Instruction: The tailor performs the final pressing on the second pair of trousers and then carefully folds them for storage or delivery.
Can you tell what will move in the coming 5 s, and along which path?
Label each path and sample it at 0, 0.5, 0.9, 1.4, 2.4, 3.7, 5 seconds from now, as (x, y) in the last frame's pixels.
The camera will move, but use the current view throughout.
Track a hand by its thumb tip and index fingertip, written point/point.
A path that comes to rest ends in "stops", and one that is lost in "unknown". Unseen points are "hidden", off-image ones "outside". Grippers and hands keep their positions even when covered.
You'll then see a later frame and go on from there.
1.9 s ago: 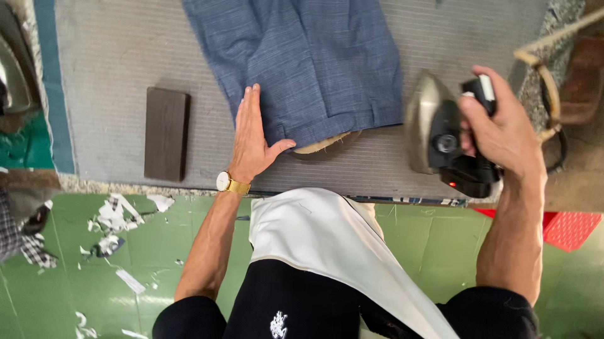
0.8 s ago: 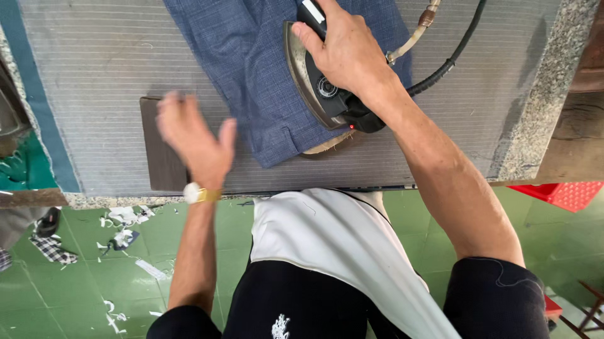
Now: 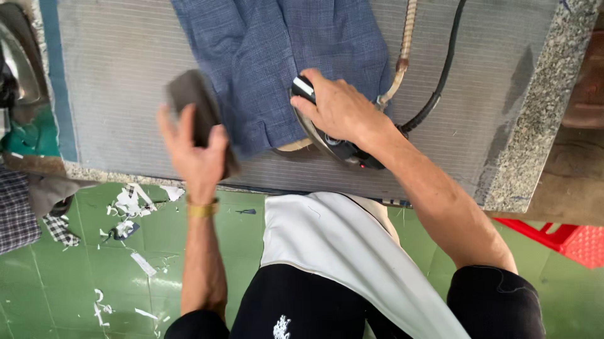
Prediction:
black steam iron: (335, 132) (418, 165) (478, 128) (481, 92) stops
dark wooden clapper block: (200, 122) (304, 86) (308, 86) stops
left hand: (220, 128)/(192, 105) (328, 92)/(305, 63) (330, 94)/(310, 68) (329, 92)/(307, 66) stops
right hand: (298, 101)/(303, 79) (391, 148)/(388, 126) (472, 96)/(475, 89) (494, 46)/(498, 45) (491, 46)/(495, 51) (493, 44)/(495, 42) (496, 38)/(508, 48)

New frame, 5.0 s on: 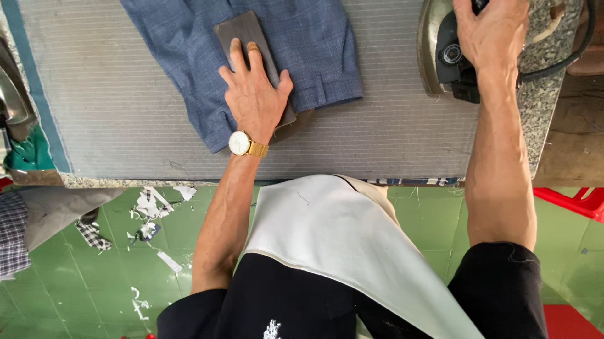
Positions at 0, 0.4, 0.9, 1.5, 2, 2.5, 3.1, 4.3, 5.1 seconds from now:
black steam iron: (455, 49) (457, 50) (461, 52) (443, 45) (443, 45) (443, 45) (443, 45) (450, 42) (333, 41)
dark wooden clapper block: (255, 71) (197, 99) (137, 116) stops
blue checked trousers: (283, 45) (283, 45) (283, 45) (283, 45) (283, 45) (267, 42) (248, 36) (244, 30) (245, 38)
left hand: (284, 72)/(250, 46) (212, 108)/(188, 85) (152, 120)/(139, 102) (254, 128)/(244, 112) (248, 122)/(247, 109) (266, 122)/(258, 94) (226, 118)/(231, 101) (197, 46)/(186, 16) (232, 38)/outside
right hand: outside outside/(481, 2) outside/(491, 11) (385, 60)/(384, 53) (311, 111)/(304, 104) (309, 124)/(316, 108) (306, 108)/(316, 105) (444, 14)/(458, 4) (311, 25)/outside

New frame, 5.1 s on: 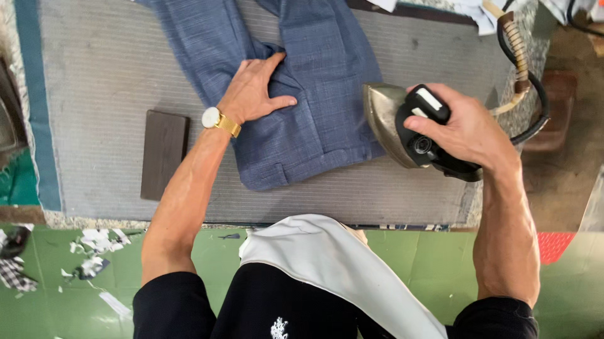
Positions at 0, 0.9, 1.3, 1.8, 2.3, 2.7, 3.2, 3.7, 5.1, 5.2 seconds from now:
black steam iron: (423, 134) (329, 71) (331, 72) (329, 67) (314, 65) (347, 95) (462, 141) stops
dark wooden clapper block: (164, 155) (164, 155) (164, 155) (164, 155) (165, 154) (166, 157) (128, 134) stops
blue checked trousers: (307, 102) (295, 112) (295, 112) (295, 112) (295, 112) (295, 112) (295, 112) (295, 112) (309, 108) (308, 111)
left hand: (297, 101)/(285, 56) (286, 105)/(272, 77) (282, 107)/(263, 84) (278, 111)/(262, 87) (191, 151)/(152, 135) (190, 154)/(154, 136) (181, 130)/(164, 115) (308, 179)/(309, 153) (311, 180)/(321, 164) (310, 181)/(321, 165)
right hand: (408, 119)/(410, 95) (280, 66)/(298, 54) (277, 59)/(298, 44) (274, 65)/(290, 53) (262, 46)/(278, 33) (302, 81)/(322, 79) (460, 110)/(473, 130) (431, 146)/(426, 150) (389, 172)/(393, 162) (390, 170)/(395, 161)

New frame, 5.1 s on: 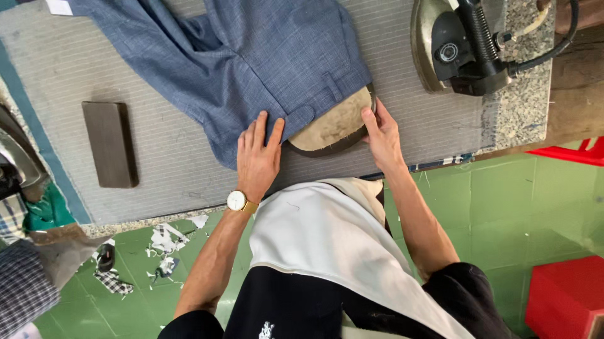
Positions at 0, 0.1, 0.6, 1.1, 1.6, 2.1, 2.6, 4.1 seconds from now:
black steam iron: (457, 47) (457, 47) (457, 47) (457, 47) (457, 47) (457, 47) (457, 47) (453, 63)
blue checked trousers: (260, 66) (260, 70) (260, 71) (253, 70) (244, 71) (259, 62) stops
left hand: (280, 141)/(282, 121) (280, 143)/(282, 123) (270, 140)/(273, 131) (270, 145)/(271, 136) (229, 137)/(234, 136) (294, 107)/(271, 77) (340, 113)/(331, 78) (292, 149)/(274, 133)
right hand: (365, 110)/(372, 98) (365, 107)/(373, 95) (307, 126)/(307, 122) (280, 105)/(291, 111) (277, 72)/(273, 62) (358, 106)/(363, 85) (339, 125)/(339, 98) (443, 36)/(452, 19)

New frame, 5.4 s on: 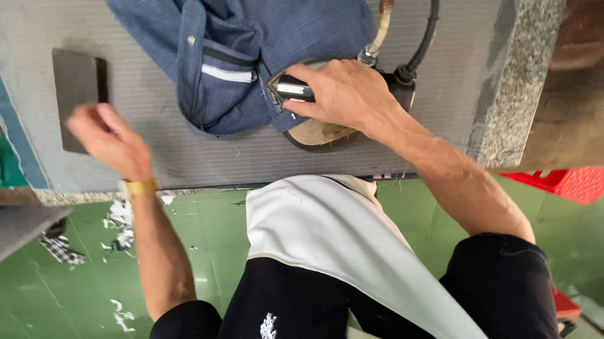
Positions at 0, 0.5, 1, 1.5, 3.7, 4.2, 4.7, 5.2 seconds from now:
black steam iron: (335, 89) (339, 97) (358, 95) (398, 121) hidden (464, 69) (473, 67) (485, 64)
dark wooden clapper block: (80, 99) (84, 100) (61, 117) (308, 102) (198, 101) (131, 125) stops
blue checked trousers: (257, 49) (257, 49) (257, 49) (257, 49) (257, 49) (257, 49) (281, 47) (291, 37)
left hand: (104, 110)/(103, 115) (117, 103)/(67, 83) (96, 125)/(37, 116) (315, 128)/(322, 106) (228, 114)/(209, 95) (179, 100)/(155, 83) (207, 96)/(195, 89) (239, 97)/(235, 105)
right hand: (290, 106)/(294, 78) (292, 112)/(309, 87) (313, 109)/(322, 83) (372, 125)/(376, 106) unknown

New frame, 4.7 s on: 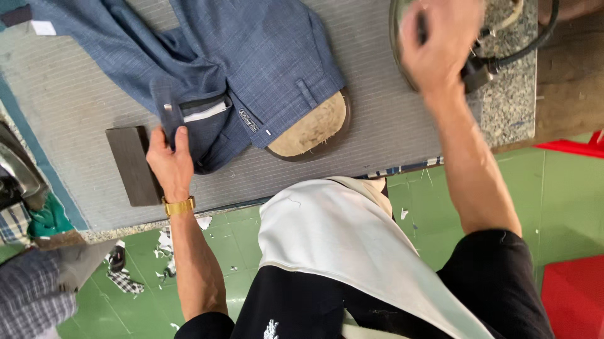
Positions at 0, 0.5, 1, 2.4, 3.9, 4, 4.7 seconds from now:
black steam iron: (435, 43) (433, 39) (433, 39) (433, 39) (429, 39) (425, 45) (303, 88)
left hand: (181, 128)/(172, 124) (198, 124)/(201, 131) (309, 119)/(295, 90) (287, 100)/(265, 73) (265, 147)/(265, 136) (264, 147)/(264, 137) (272, 148)/(273, 139)

